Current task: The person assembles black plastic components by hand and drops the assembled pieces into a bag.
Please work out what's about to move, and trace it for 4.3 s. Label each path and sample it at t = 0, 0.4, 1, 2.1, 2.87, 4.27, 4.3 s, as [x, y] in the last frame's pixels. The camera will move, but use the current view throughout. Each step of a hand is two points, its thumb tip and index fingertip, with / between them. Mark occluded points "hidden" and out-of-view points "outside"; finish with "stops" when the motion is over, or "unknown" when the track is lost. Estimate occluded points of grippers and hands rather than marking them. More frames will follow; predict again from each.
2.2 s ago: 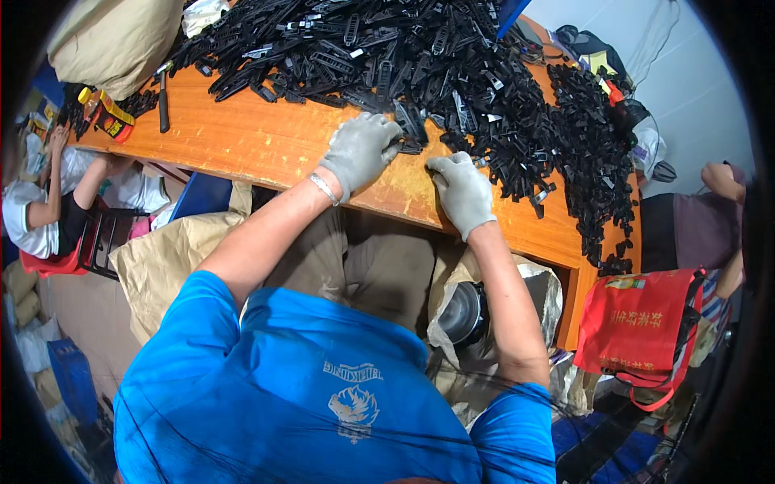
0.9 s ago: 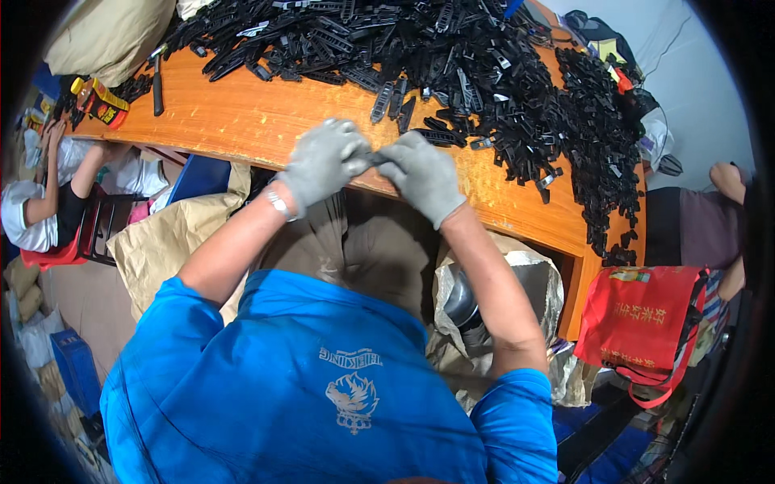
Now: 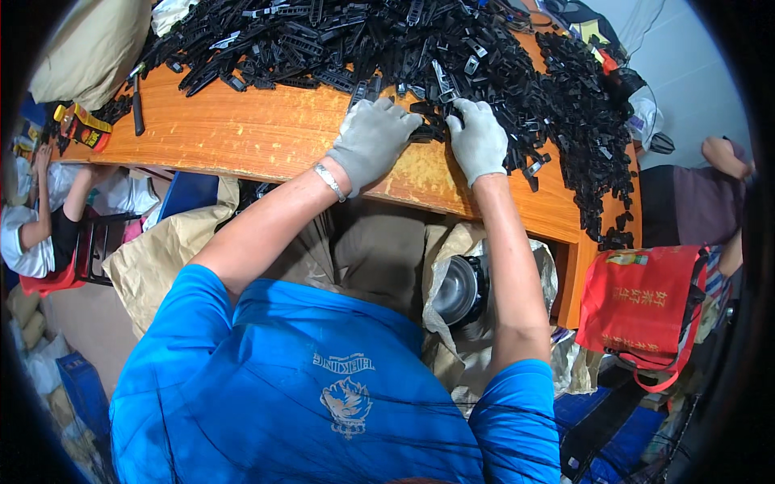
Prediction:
long black plastic piece: [418, 132] [391, 140] [388, 160] [378, 157] [381, 168] hidden hidden
small black plastic clip: hidden hidden hidden [425, 116] [421, 134] hidden hidden
left hand: [406, 140]/[417, 120] [382, 133]/[393, 121] [381, 163]/[379, 149] [358, 164]/[357, 151] [392, 153]/[390, 134] [270, 167]/[271, 152] [295, 163]/[297, 149]
right hand: [452, 119]/[457, 104] [466, 119]/[452, 107] [460, 115]/[452, 107] [429, 132]/[436, 116] [417, 146]/[422, 132] stops

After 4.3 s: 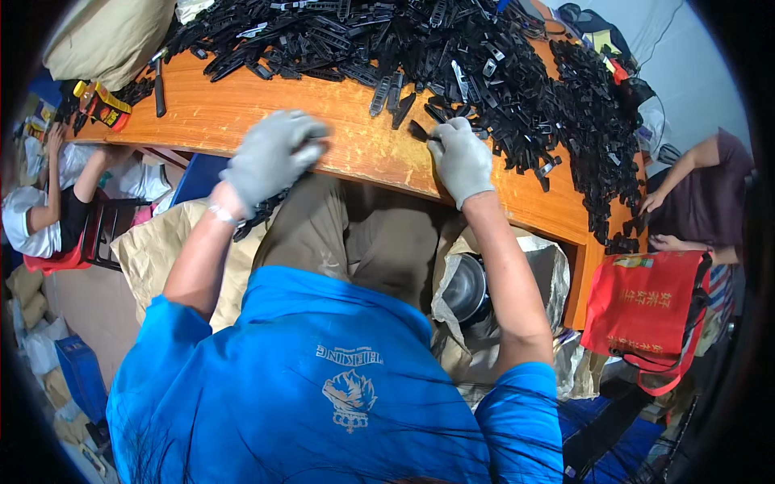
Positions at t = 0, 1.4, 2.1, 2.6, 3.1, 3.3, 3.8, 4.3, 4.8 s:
long black plastic piece: [403, 110] [416, 134] [392, 154] [340, 157] hidden hidden hidden hidden hidden
long black plastic piece: hidden hidden [476, 143] [476, 143] [443, 141] [424, 139] [418, 150] stops
small black plastic clip: [421, 132] [452, 138] [415, 157] [353, 160] hidden hidden hidden hidden hidden
small black plastic clip: hidden hidden hidden hidden hidden hidden hidden [454, 120] [462, 137]
left hand: [318, 149]/[320, 136] [405, 156]/[409, 148] [379, 157]/[379, 146] [324, 163]/[322, 155] [400, 137]/[401, 122] [418, 139]/[419, 133] [406, 151]/[404, 141] stops
right hand: [434, 144]/[436, 131] [452, 143]/[456, 134] [416, 164]/[418, 155] [396, 166]/[397, 156] [457, 150]/[460, 142] [432, 147]/[435, 137] [449, 123]/[452, 117] [451, 128]/[459, 118] [448, 144]/[457, 130]

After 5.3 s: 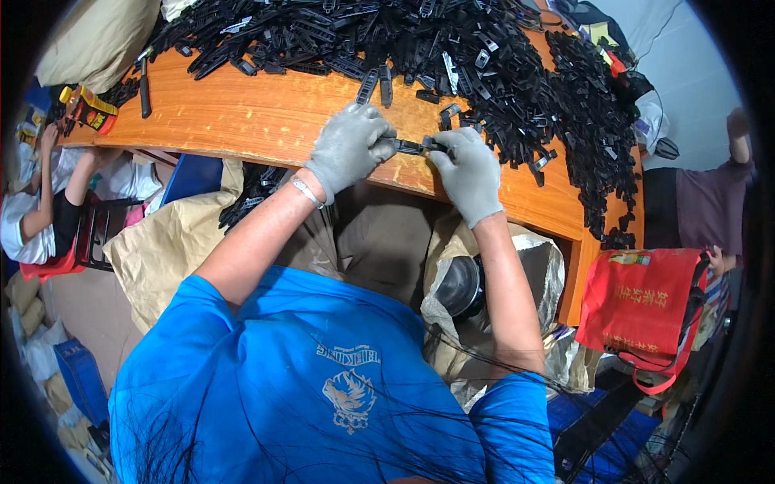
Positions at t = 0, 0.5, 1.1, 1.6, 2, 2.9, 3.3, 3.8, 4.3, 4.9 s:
slotted black plastic piece: [367, 87] [367, 87] [367, 87] [362, 92] [352, 108] [374, 127] [371, 136] [284, 150] hidden hidden
long black plastic piece: [386, 86] [386, 86] [386, 86] [386, 86] [386, 86] [386, 86] [386, 86] [386, 86] [389, 97] [377, 127]
small black plastic clip: [432, 145] [399, 142] hidden hidden hidden hidden hidden hidden hidden hidden
small black plastic clip: hidden hidden [447, 125] [440, 127] [440, 128] [414, 129] [391, 138] [301, 150] hidden hidden
left hand: [390, 146]/[386, 138] [389, 145]/[384, 138] [297, 119]/[295, 92] [354, 102]/[351, 88] [333, 109]/[335, 110] [363, 132]/[359, 123] [365, 139]/[360, 130] [266, 156]/[268, 145] [397, 111]/[396, 97] [375, 139]/[375, 123]
right hand: [433, 153]/[436, 142] [399, 147]/[405, 145] [440, 133]/[451, 122] [434, 134]/[445, 124] [435, 136]/[446, 124] [409, 136]/[413, 124] [394, 146]/[394, 133] [391, 146]/[392, 134] [432, 92]/[430, 92] [428, 139]/[431, 127]

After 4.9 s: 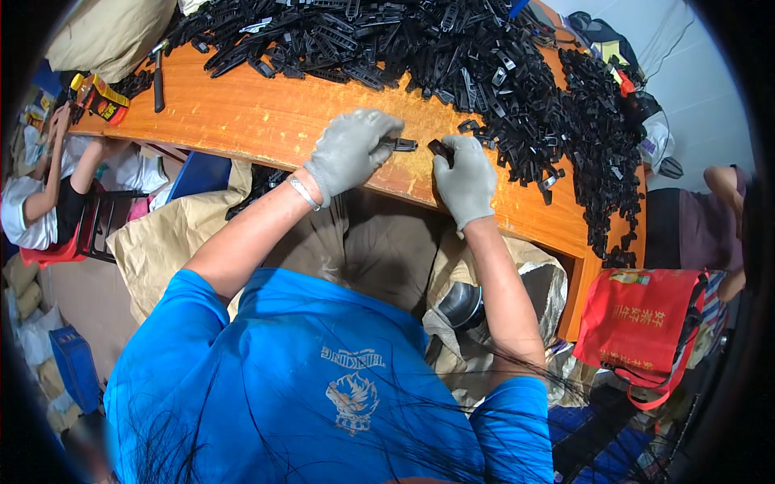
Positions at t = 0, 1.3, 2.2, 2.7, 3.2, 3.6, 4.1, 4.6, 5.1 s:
long black plastic piece: hidden hidden [431, 105] [394, 125] [401, 157] [383, 156] hidden hidden hidden
long black plastic piece: hidden hidden hidden [433, 121] [433, 121] [433, 121] [433, 121] [432, 118] [415, 145]
small black plastic clip: hidden [458, 126] [439, 147] [442, 146] [420, 156] [390, 158] hidden hidden hidden
small black plastic clip: hidden hidden hidden hidden hidden hidden [482, 141] [474, 148] [456, 164]
left hand: [391, 152]/[392, 136] [204, 165]/[202, 138] [417, 95]/[431, 85] [389, 133]/[388, 117] [385, 158]/[384, 150] [372, 163]/[374, 151] [338, 143]/[343, 122] [426, 132]/[424, 117] [397, 150]/[396, 138]
right hand: [442, 155]/[446, 143] [471, 131]/[462, 120] [440, 150]/[444, 144] [440, 155]/[449, 150] [420, 163]/[420, 153] [393, 167]/[394, 157] [484, 147]/[483, 137] [464, 152]/[473, 139] [445, 168]/[454, 156]

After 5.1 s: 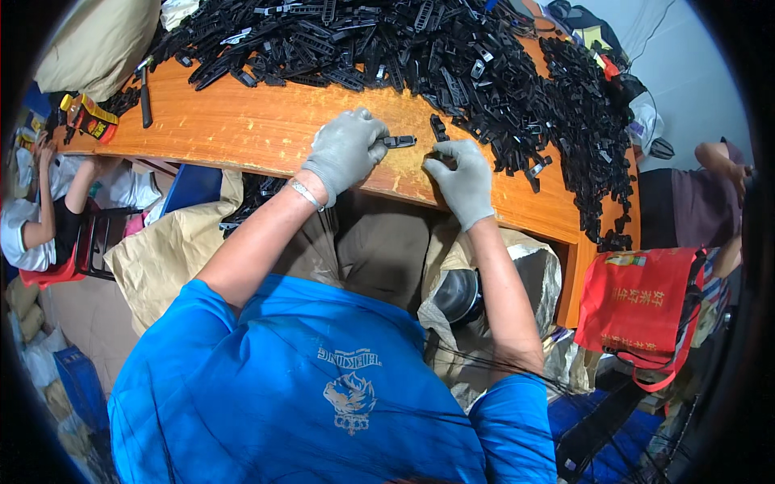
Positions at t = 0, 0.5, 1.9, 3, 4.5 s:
long black plastic piece: [438, 128] [438, 128] [438, 148] [381, 158] hidden
small black plastic clip: [441, 157] [417, 155] hidden hidden hidden
small black plastic clip: hidden hidden [462, 167] [391, 162] hidden
left hand: [381, 149]/[379, 137] [384, 160]/[383, 150] [422, 148]/[419, 141] [364, 165]/[359, 155] [408, 126]/[416, 114]
right hand: [429, 162]/[437, 150] [418, 164]/[420, 154] [452, 170]/[457, 157] [397, 172]/[398, 161] [444, 156]/[446, 150]

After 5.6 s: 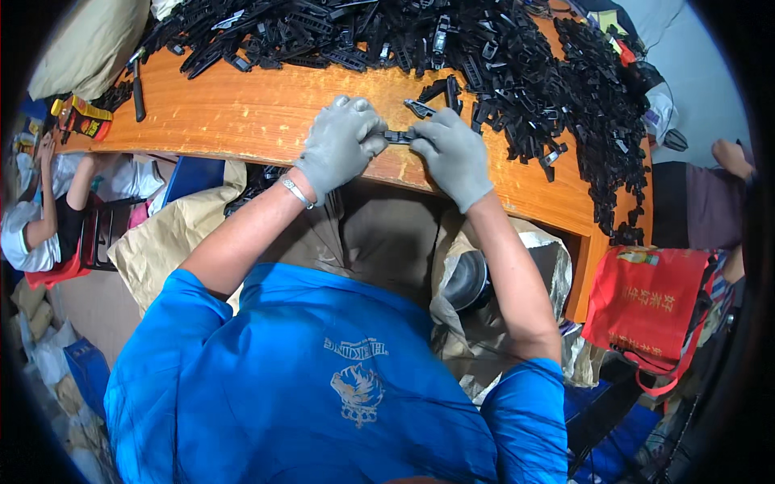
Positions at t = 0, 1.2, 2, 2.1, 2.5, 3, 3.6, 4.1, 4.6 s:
long black plastic piece: [396, 137] [216, 160] hidden hidden hidden hidden hidden hidden hidden
long black plastic piece: [420, 110] [420, 110] [435, 127] [429, 131] [415, 141] [407, 141] [248, 165] hidden hidden
long black plastic piece: [432, 91] [432, 91] [432, 91] [432, 91] [432, 91] [432, 91] [432, 91] [422, 86] [433, 109]
small black plastic clip: [412, 136] [222, 153] hidden hidden hidden hidden hidden hidden hidden
small black plastic clip: hidden [482, 129] [469, 152] [465, 149] [435, 138] [429, 147] [256, 162] hidden hidden
left hand: [381, 141]/[378, 134] [208, 167]/[209, 150] [422, 125]/[429, 116] [415, 130]/[422, 121] [404, 142]/[408, 129] [393, 144]/[390, 135] [244, 162]/[245, 144] [409, 99]/[401, 89] [419, 133]/[420, 122]
right hand: [414, 144]/[414, 133] [470, 134]/[478, 125] [481, 156]/[478, 151] [479, 155]/[478, 151] [435, 146]/[436, 135] [428, 157]/[428, 146] [471, 127]/[476, 119] [476, 112]/[485, 107] [486, 118]/[491, 99]

